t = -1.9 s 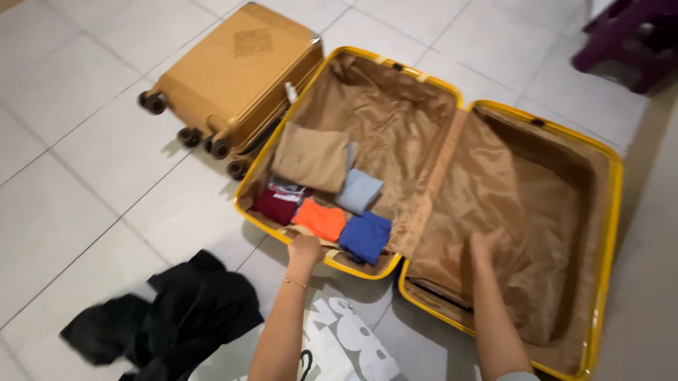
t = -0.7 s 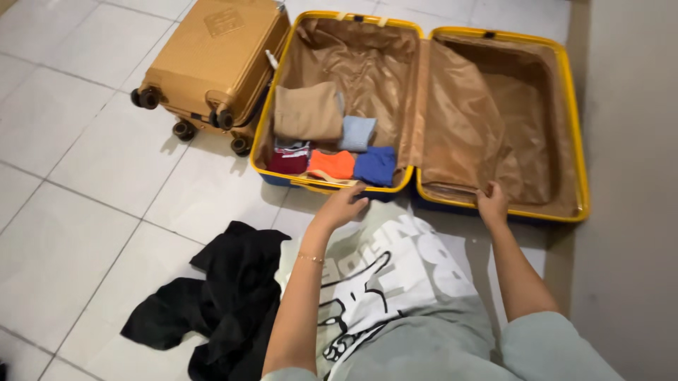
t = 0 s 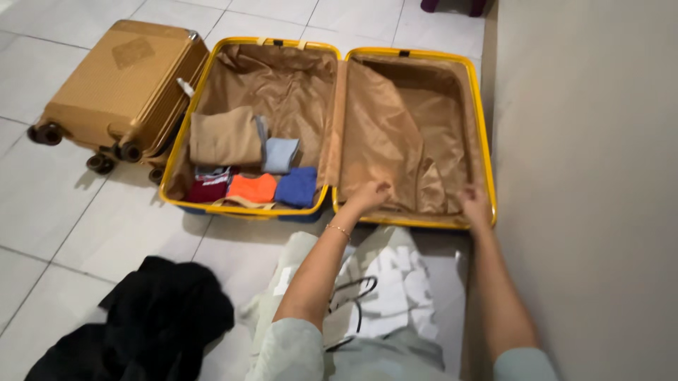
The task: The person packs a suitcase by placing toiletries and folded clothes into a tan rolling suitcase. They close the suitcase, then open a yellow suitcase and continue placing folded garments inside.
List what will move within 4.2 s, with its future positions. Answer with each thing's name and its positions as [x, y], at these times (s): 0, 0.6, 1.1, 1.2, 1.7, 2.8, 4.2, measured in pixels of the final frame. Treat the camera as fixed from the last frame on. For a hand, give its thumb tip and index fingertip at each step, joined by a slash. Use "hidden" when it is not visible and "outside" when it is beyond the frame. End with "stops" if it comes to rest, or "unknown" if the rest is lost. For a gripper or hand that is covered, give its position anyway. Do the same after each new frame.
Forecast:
brown fabric suitcase divider flap: [387, 143] [384, 144] [381, 127] [382, 129] [369, 125] [380, 132] [381, 133]
left hand: [390, 194]/[389, 187] [374, 193]/[380, 185] [351, 174]/[356, 166] [347, 178]/[356, 170] [367, 164]/[360, 148] [375, 198]/[378, 187] [384, 154]/[380, 135]
right hand: [458, 189]/[463, 182] [428, 188]/[451, 179] [419, 145]/[415, 150] [414, 137]/[417, 134] [369, 190]/[366, 179] [401, 152]/[398, 160] [391, 149]/[390, 143]

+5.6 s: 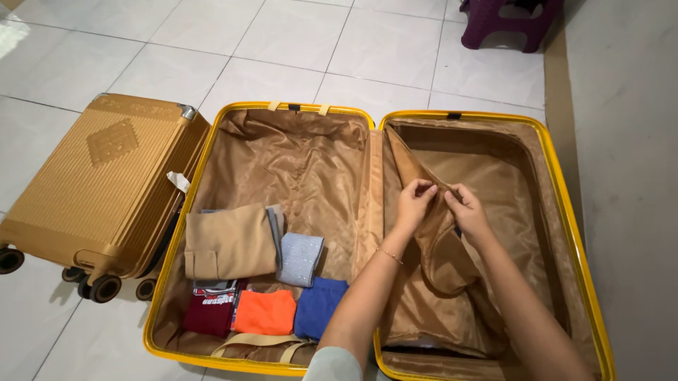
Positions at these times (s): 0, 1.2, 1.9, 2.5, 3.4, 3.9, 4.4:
brown fabric suitcase divider flap: [434, 243] [435, 225] [443, 259] [438, 258] stops
folded dark blue garment: [319, 308] [319, 308] [319, 308] [319, 308] [323, 307] [317, 321] outside
left hand: [436, 187]/[432, 184] [459, 269]/[459, 270] [473, 347]/[469, 348] [394, 286]/[392, 285] [303, 308]/[300, 302] [304, 310]/[298, 299] [350, 347]/[357, 321]
right hand: [445, 192]/[441, 189] [495, 167]/[498, 164] [513, 267]/[508, 260] [533, 272]/[535, 269] [329, 289]/[361, 264] [339, 299]/[340, 279] [386, 343]/[398, 314]

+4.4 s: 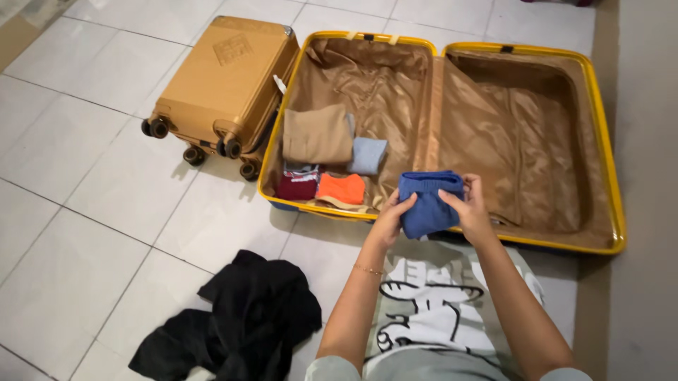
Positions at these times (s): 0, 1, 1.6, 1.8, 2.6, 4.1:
brown fabric suitcase divider flap: [493, 148] [493, 148] [493, 148] [493, 148] [476, 149] [500, 133]
folded dark blue garment: [430, 202] [437, 223] [493, 202] [556, 197] [567, 203] [540, 178]
left hand: [413, 193]/[418, 184] [408, 199]/[427, 198] [456, 194]/[454, 193] [495, 208]/[487, 198] [499, 227]/[505, 217] [528, 205]/[533, 172]
right hand: [442, 192]/[453, 176] [443, 205]/[454, 196] [494, 197]/[502, 187] [560, 185]/[577, 182] [566, 206]/[578, 204] [549, 180]/[550, 176]

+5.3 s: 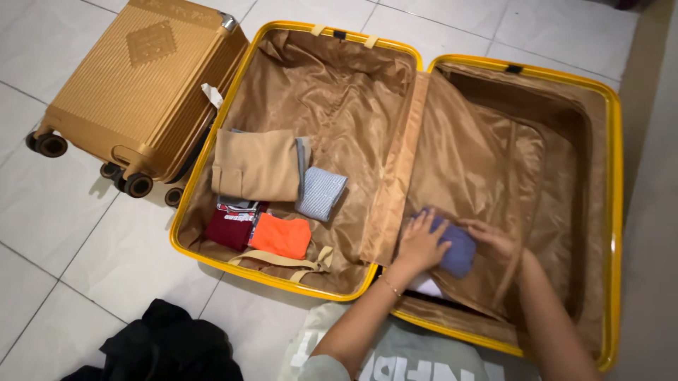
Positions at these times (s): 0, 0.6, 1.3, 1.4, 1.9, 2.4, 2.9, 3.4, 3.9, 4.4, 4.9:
folded dark blue garment: [447, 243] [431, 242] [444, 246] [445, 245] [450, 242] [443, 235] [428, 237] [418, 255] [429, 260] [431, 265] [430, 256]
left hand: [451, 243]/[447, 217] [442, 240]/[436, 218] [450, 246]/[444, 221] [451, 245]/[445, 220] [454, 244]/[447, 219] [500, 253]/[483, 237] [506, 246]/[495, 232] [483, 245]/[479, 231] [457, 261]/[441, 225] [437, 261]/[430, 247] [297, 235]/[289, 229]
right hand: [467, 230]/[455, 223] [482, 234]/[492, 225] [523, 246]/[542, 243] [506, 243]/[521, 244] [503, 245]/[501, 234] [483, 243]/[471, 232] [493, 227]/[473, 220] [474, 246]/[460, 231] [506, 267]/[518, 254] [459, 280]/[461, 260] [365, 263]/[371, 244]

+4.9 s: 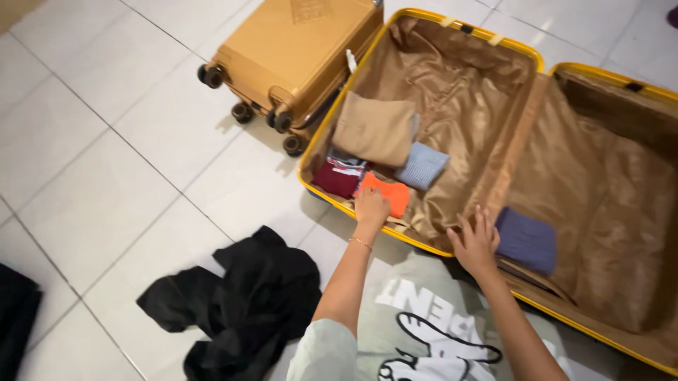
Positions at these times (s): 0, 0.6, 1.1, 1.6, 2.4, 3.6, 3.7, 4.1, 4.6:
brown fabric suitcase divider flap: [572, 201] [572, 201] [572, 201] [572, 201] [572, 201] [574, 191] [577, 190] [596, 198] [594, 188]
folded orange garment: [387, 195] [390, 192] [427, 199] [489, 253] [544, 276] [630, 274] [629, 261] [553, 234] [532, 237]
left hand: [386, 198]/[379, 193] [371, 191]/[366, 186] [411, 196]/[411, 186] [468, 236]/[468, 218] [499, 260]/[498, 254] [610, 288]/[595, 251] [610, 286]/[606, 251] [620, 304]/[630, 276] [619, 305]/[630, 272]
right hand: [451, 235]/[461, 219] [458, 239]/[457, 226] [450, 232]/[460, 218] [536, 269]/[502, 249] [558, 285]/[555, 268] [631, 279]/[628, 266] [621, 267]/[614, 254] [558, 251]/[540, 245] [540, 262]/[519, 260]

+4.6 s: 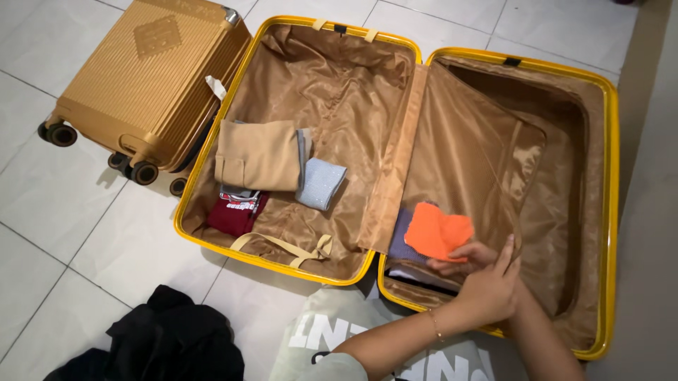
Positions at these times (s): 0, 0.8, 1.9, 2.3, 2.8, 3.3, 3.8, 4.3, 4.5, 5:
folded orange garment: [439, 232] [432, 214] [438, 240] [438, 240] [439, 228] stops
folded light blue striped garment: [321, 184] [321, 184] [321, 184] [321, 184] [321, 184] [324, 169] [328, 184] [373, 267] [349, 294] [392, 280]
left hand: [512, 293]/[518, 257] [408, 211]/[408, 200] [440, 248]/[436, 220] [440, 255]/[419, 217] [405, 222]/[397, 205] [334, 187]/[329, 179] [329, 194]/[326, 189] [328, 259]/[330, 253] [320, 272]/[322, 271] [376, 284]/[378, 248]
right hand: [450, 255]/[434, 255] [443, 226]/[423, 226] [455, 254]/[461, 243] [457, 252]/[459, 235] [503, 225]/[516, 217] [397, 228]/[405, 202] [396, 237]/[403, 211] [407, 245]/[384, 230] [404, 260]/[359, 255] [408, 272]/[410, 251]

